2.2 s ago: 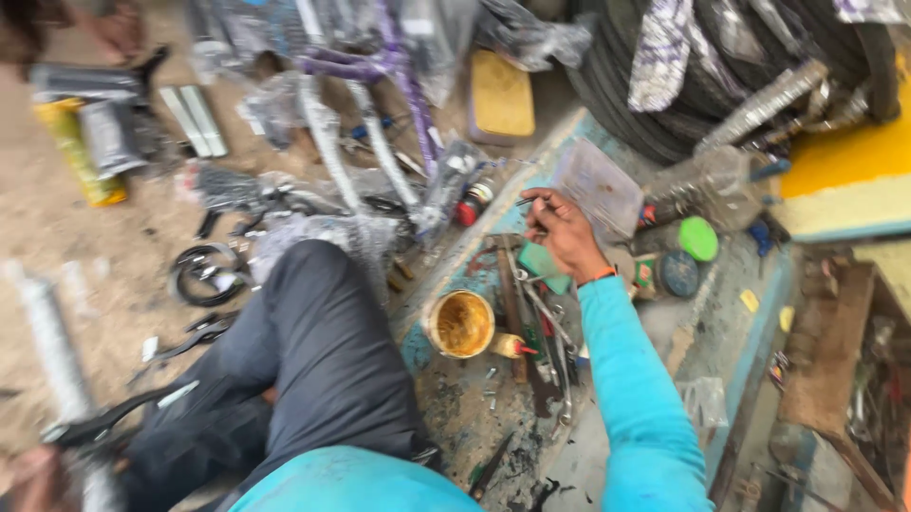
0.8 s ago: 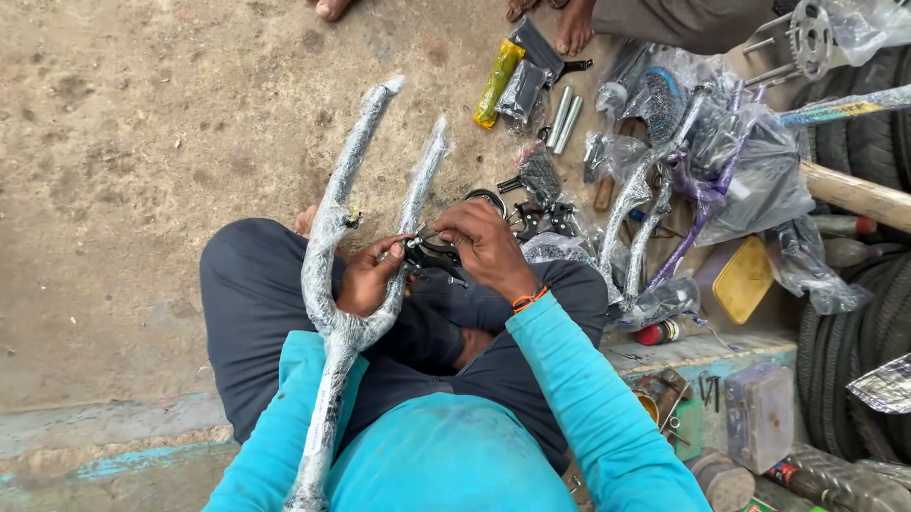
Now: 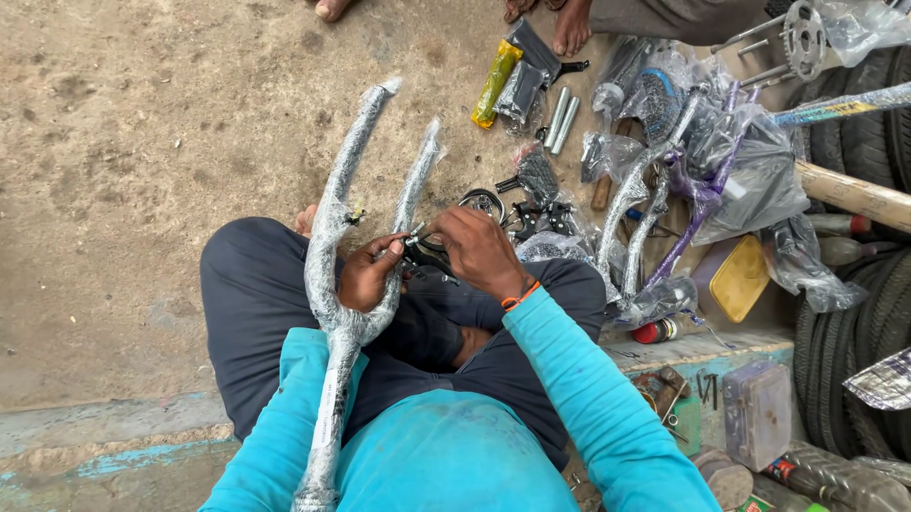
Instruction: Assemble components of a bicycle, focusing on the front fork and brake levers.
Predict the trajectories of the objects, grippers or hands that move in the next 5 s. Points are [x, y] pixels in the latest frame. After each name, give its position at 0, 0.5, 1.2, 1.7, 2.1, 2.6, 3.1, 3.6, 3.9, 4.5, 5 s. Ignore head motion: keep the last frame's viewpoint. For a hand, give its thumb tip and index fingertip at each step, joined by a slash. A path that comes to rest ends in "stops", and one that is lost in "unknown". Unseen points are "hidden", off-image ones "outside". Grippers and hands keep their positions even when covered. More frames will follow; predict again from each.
plastic-wrapped bicycle fork: [344, 330] [348, 329] [347, 324] [346, 322] [342, 325] [345, 325] [343, 322] [343, 316] [339, 316] stops
allen key: [426, 233] [423, 233] [437, 236] [438, 261] [439, 263] [440, 247] hidden hidden hidden hidden hidden
black V-brake arm: [426, 255] [428, 259] [426, 255] [423, 255] [422, 256] [424, 261] [414, 255] [419, 251] [413, 251] [411, 247] [406, 246]
left hand: [399, 244]/[408, 239] [402, 245]/[411, 240] [400, 242]/[409, 237] [399, 239]/[409, 236] [397, 242]/[408, 237] [402, 242]/[410, 238] [396, 239]/[408, 235] [394, 233]/[404, 231] [389, 234]/[400, 231] stops
right hand: [439, 237]/[437, 231] [447, 238]/[434, 232] [438, 245]/[446, 195] [476, 251]/[456, 197] [468, 255]/[435, 209] [468, 256]/[446, 211] [458, 264]/[429, 213] [453, 261]/[434, 201] [448, 269]/[427, 201] [443, 250]/[429, 194] [428, 257]/[423, 210]

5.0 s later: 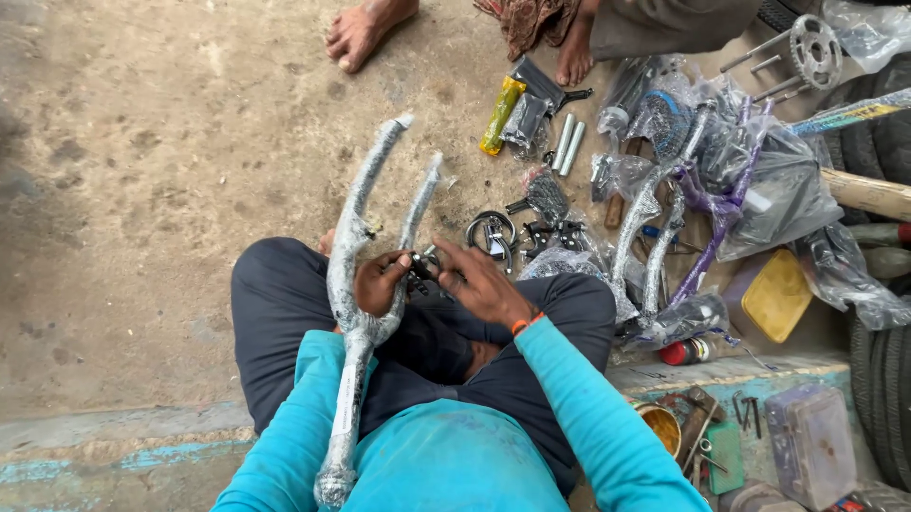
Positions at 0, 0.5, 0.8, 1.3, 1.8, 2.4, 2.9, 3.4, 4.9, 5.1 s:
plastic-wrapped bicycle fork: [360, 333] [359, 332] [363, 330] [361, 327] [333, 344] [330, 342] [363, 331] [373, 332] hidden hidden
black V-brake arm: [424, 270] [414, 276] [419, 280] [428, 279] [442, 305] [434, 282] [436, 270] [426, 284] hidden hidden
left hand: [408, 257]/[414, 253] [402, 258]/[408, 256] [416, 264]/[417, 259] [412, 261]/[416, 257] [415, 284]/[432, 280] [406, 266]/[421, 257] [411, 258]/[414, 254] [414, 265]/[419, 271] unknown
right hand: [438, 275]/[434, 234] [419, 277]/[418, 245] [414, 261]/[424, 256] [413, 229]/[418, 213] [441, 267]/[431, 246] [433, 238]/[429, 235] [485, 251]/[484, 254] [429, 285]/[430, 270] outside [735, 489]/[739, 492]

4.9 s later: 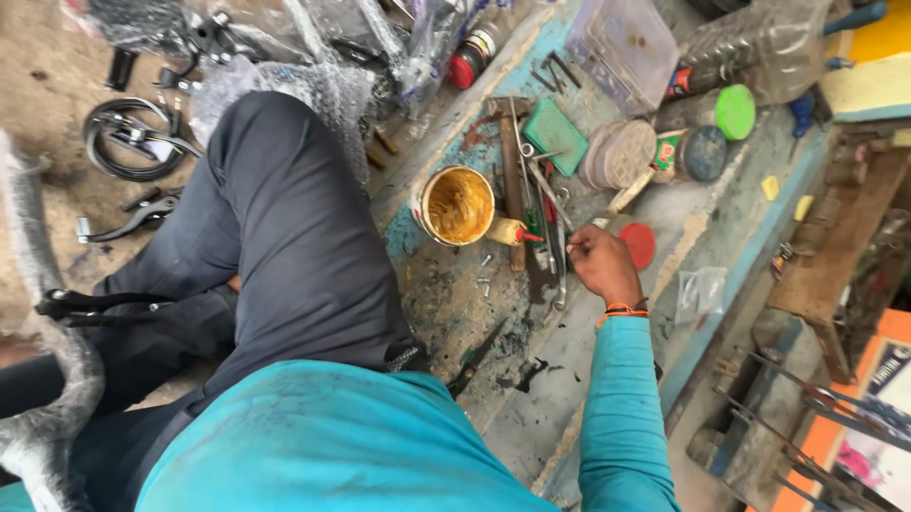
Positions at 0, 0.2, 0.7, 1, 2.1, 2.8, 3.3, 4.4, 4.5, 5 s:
plastic-wrapped bicycle fork: hidden hidden [55, 463] [47, 456] [52, 447] [48, 449] [63, 446] [80, 439] [83, 438] [91, 433]
black V-brake arm: hidden hidden [62, 343] [31, 332] [36, 328] [29, 323] [50, 319] [68, 317] [71, 318] [81, 319]
black V-brake arm: [147, 137] [147, 137] [147, 137] [147, 137] [147, 137] [147, 137] [147, 137] [157, 163] [120, 145] outside
black brake lever: [199, 40] [199, 40] [199, 40] [199, 40] [32, 143] outside outside hidden hidden hidden
right hand: [573, 246]/[575, 240] [561, 206]/[568, 203] [153, 133]/[152, 121] [189, 233]/[180, 206] [64, 152]/[15, 135] [61, 133]/[12, 96] [69, 119]/[21, 91] [189, 173]/[195, 159] [156, 160]/[151, 150] [41, 97]/outside

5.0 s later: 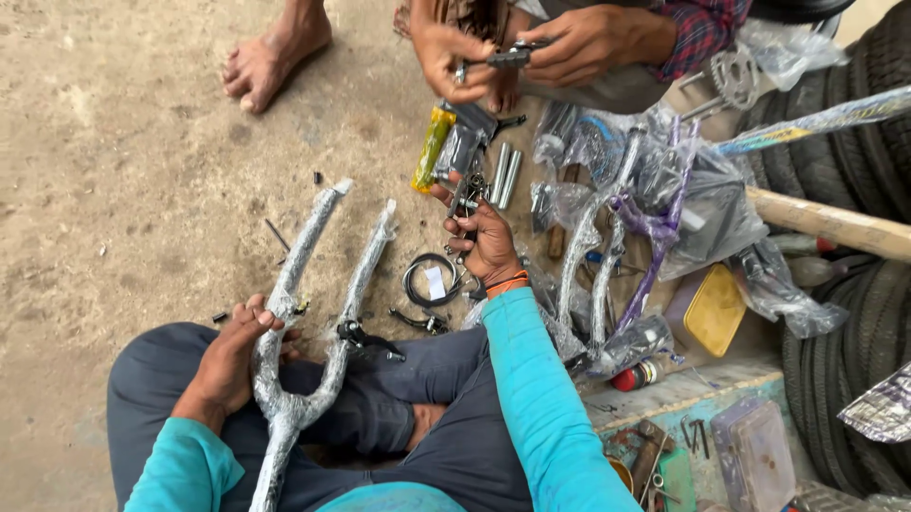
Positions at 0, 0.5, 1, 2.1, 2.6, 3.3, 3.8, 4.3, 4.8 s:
plastic-wrapped bicycle fork: [288, 415] [294, 411] [290, 414] [290, 414] [271, 406] [289, 415] [287, 424] [293, 425] [305, 404]
black V-brake arm: [369, 341] [374, 340] [374, 344] [374, 344] [348, 325] [323, 342] [325, 355] [341, 369] [356, 364]
black V-brake arm: [464, 208] [464, 196] [465, 190] [458, 203] [401, 305] [306, 328] [334, 348] [385, 337] [376, 370]
left hand: [265, 314]/[276, 311] [270, 312]/[279, 315] [381, 291]/[376, 237] [362, 281]/[347, 241] [286, 304]/[233, 286] [277, 297]/[283, 309] [294, 305]/[297, 291] [274, 324]/[301, 289] [324, 343]/[308, 270]
right hand: [465, 224]/[453, 176] [475, 183]/[457, 145] [480, 167]/[456, 153] [473, 179]/[448, 164] [420, 257]/[397, 266] [336, 307]/[333, 273] [381, 292]/[361, 267] [422, 296]/[397, 268] [407, 325]/[388, 282]

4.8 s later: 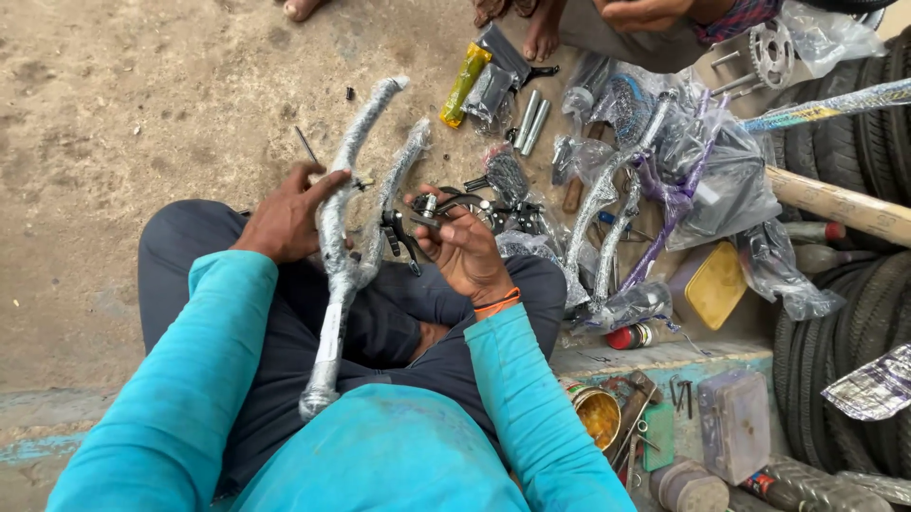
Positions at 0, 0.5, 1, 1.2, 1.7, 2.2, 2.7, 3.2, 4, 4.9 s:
plastic-wrapped bicycle fork: [343, 277] [280, 218] [235, 186] [247, 182] [253, 187] [248, 181] [252, 182] [254, 183] [253, 179] [259, 188]
black V-brake arm: [401, 239] [374, 217] [315, 257] [322, 253] [329, 247] [322, 242] [320, 245] [319, 244] [319, 240] [344, 237]
black V-brake arm: [444, 208] [470, 194] [380, 158] [384, 148] [378, 162] [374, 156] [373, 152] [369, 147] [365, 148] [353, 151]
left hand: [354, 246]/[348, 174] [301, 156]/[310, 143] [338, 162]/[324, 156] [342, 172]/[322, 160] [340, 181]/[334, 151] [337, 179]/[337, 156] [343, 181]/[338, 156] [344, 181]/[340, 154] [347, 184]/[342, 160] [353, 174]/[336, 178]
right hand: [444, 227]/[428, 188] [491, 192]/[455, 191] [381, 162]/[371, 171] [380, 151]/[373, 161] [387, 160]/[367, 165] [379, 156]/[367, 163] [379, 152]/[365, 164] [365, 170]/[366, 164] [362, 173]/[366, 168] [482, 213]/[485, 213]

